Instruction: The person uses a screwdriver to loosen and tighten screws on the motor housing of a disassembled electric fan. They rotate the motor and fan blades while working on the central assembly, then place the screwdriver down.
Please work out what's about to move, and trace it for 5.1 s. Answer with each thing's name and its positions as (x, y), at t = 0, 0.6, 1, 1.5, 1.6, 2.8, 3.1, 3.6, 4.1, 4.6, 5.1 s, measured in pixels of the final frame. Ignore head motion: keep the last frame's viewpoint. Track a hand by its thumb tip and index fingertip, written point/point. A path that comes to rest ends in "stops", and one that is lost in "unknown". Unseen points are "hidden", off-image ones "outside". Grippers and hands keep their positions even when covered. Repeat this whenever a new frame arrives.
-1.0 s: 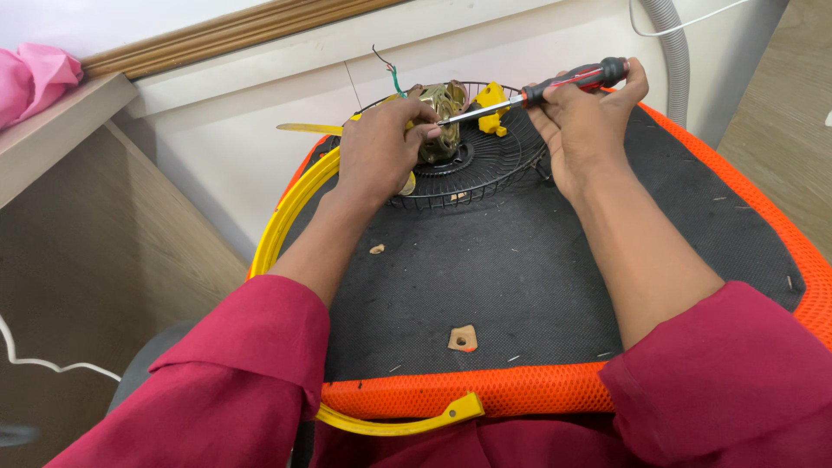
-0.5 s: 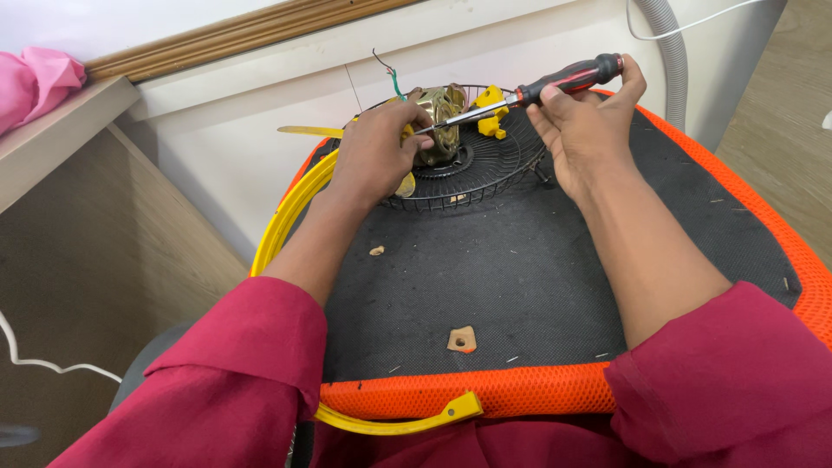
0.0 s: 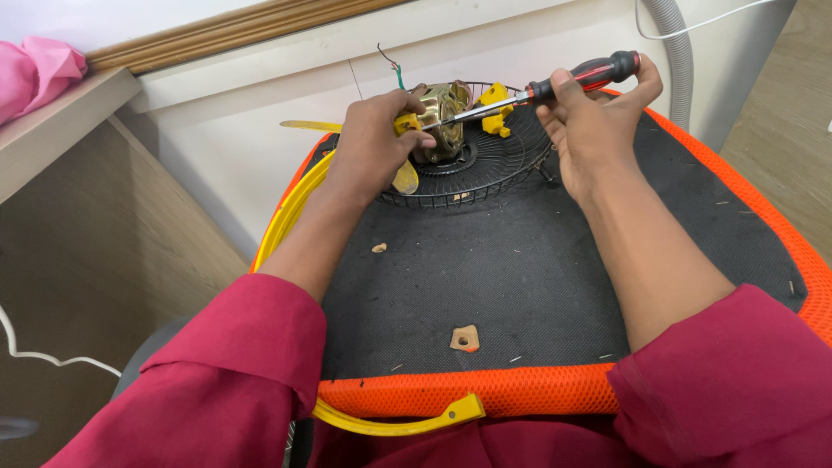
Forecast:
red and black screwdriver: (543, 90) (545, 99) (539, 100) (535, 98) (536, 97) (534, 104) (531, 100) (529, 103) (532, 103) (535, 108) (498, 153)
left hand: (431, 139)/(419, 111) (430, 145)/(420, 122) (430, 148)/(417, 126) (429, 146)/(414, 122) (429, 145)/(414, 122) (428, 151)/(412, 129) (428, 152)/(412, 131) (429, 141)/(419, 137) stops
right hand: (559, 82)/(629, 58) (555, 90)/(631, 58) (550, 97)/(629, 59) (549, 100)/(628, 56) (549, 97)/(624, 60) (546, 98)/(617, 68) (544, 99)/(612, 64) (542, 99)/(613, 67) (543, 97)/(610, 68) (552, 92)/(612, 78) (510, 129)/(544, 97)

